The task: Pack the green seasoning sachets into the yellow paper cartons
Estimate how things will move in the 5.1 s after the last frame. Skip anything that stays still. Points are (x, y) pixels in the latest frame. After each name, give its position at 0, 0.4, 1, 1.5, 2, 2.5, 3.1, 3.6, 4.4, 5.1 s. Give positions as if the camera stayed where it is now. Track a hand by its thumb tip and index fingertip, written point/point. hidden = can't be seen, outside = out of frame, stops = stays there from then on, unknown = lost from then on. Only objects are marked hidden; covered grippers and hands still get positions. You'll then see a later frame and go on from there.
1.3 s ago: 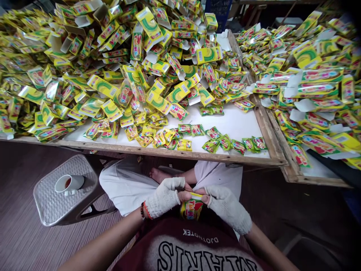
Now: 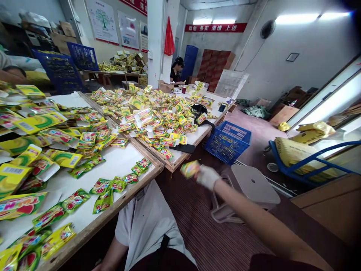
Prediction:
yellow paper carton: outside outside outside outside outside outside outside outside (38, 244) (63, 225)
bunch of green seasoning sachets: hidden hidden hidden (96, 177) (83, 199) (60, 212) (64, 209) (76, 205) (56, 214) (73, 207)

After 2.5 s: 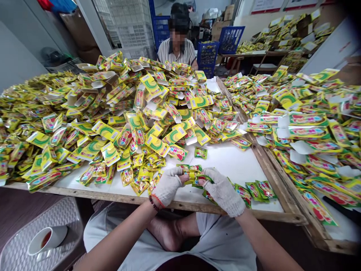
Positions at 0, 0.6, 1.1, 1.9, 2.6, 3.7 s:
yellow paper carton: (157, 146) (157, 146) (154, 145) (175, 182) (185, 181) (263, 137)
left hand: (191, 176)/(192, 173) (198, 180)/(201, 179) (157, 150)/(160, 147) (175, 191)/(178, 172) (178, 183)/(185, 174) (180, 160)/(180, 160)
right hand: (201, 179)/(198, 176) (198, 177)/(195, 170) (200, 176)/(198, 171) (194, 173)/(192, 169) (197, 180)/(195, 173) (263, 150)/(256, 147)

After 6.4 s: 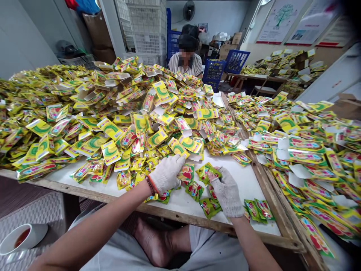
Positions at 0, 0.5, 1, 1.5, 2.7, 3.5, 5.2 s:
yellow paper carton: (185, 173) (190, 187) (191, 187) (191, 189) (195, 195) (189, 193) (191, 205)
bunch of green and yellow sachets: (208, 174) (205, 183) (206, 183) (204, 185) hidden hidden hidden
left hand: (180, 180)/(184, 163) (191, 194)/(187, 179) (191, 195)/(187, 181) (190, 196)/(189, 180) (185, 201)/(192, 186) unknown
right hand: (208, 174)/(209, 173) (205, 180)/(204, 178) (206, 180)/(208, 180) (205, 182)/(206, 183) (201, 203)/(207, 216) (201, 199)/(199, 206) (233, 183)/(231, 174)

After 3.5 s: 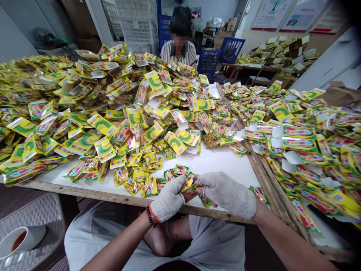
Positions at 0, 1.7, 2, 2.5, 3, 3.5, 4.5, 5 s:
yellow paper carton: (188, 184) (190, 196) (193, 197) (196, 203) (200, 208) (196, 204) (188, 195) (184, 179)
bunch of green and yellow sachets: hidden hidden hidden hidden hidden (218, 190) (205, 178) (208, 184)
right hand: (199, 190)/(198, 196) (230, 173)/(228, 163) (202, 198)/(191, 192) (207, 209)/(202, 206) (198, 214)/(193, 212) (231, 191)/(224, 185) (209, 173)/(210, 166) (211, 176)/(210, 178)

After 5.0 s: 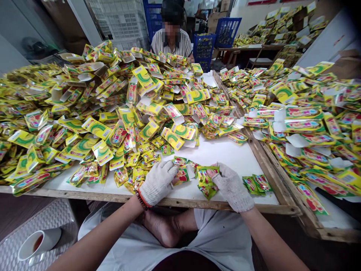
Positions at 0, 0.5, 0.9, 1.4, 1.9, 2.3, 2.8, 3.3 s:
yellow paper carton: (182, 175) (184, 180) (187, 179) (192, 183) (189, 180) (193, 176) (187, 185) (184, 189)
bunch of green and yellow sachets: (206, 178) (203, 178) (200, 177) (205, 182) (199, 178) hidden hidden hidden
left hand: (180, 180)/(177, 172) (175, 188)/(182, 172) (186, 188)/(185, 169) (181, 191)/(191, 173) (181, 185)/(188, 172) (193, 183)/(190, 167) (183, 183)/(183, 175) (183, 181)/(183, 182)
right hand: (209, 169)/(208, 171) (204, 172)/(203, 173) (203, 172)/(200, 171) (204, 176)/(206, 180) (201, 175)/(195, 172) (198, 181)/(199, 184) (195, 178)/(194, 176) (193, 180)/(189, 177)

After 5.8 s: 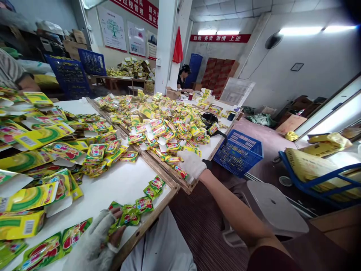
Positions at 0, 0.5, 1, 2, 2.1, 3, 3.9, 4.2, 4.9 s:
yellow paper carton: (177, 160) (96, 238) (80, 268) outside outside hidden hidden hidden hidden
yellow paper carton: hidden hidden hidden hidden hidden (174, 163) (117, 214) (83, 262) (78, 270)
left hand: (122, 227)/(124, 214) (86, 244)/(71, 238) (65, 264)/(67, 260) outside outside unknown
right hand: (178, 162)/(177, 161) (111, 223)/(115, 208) (93, 238)/(91, 235) (89, 256)/(82, 264) (94, 260)/(81, 268) (173, 160)/(172, 160) (133, 217)/(131, 215) (102, 240)/(103, 228) (89, 245)/(81, 241)

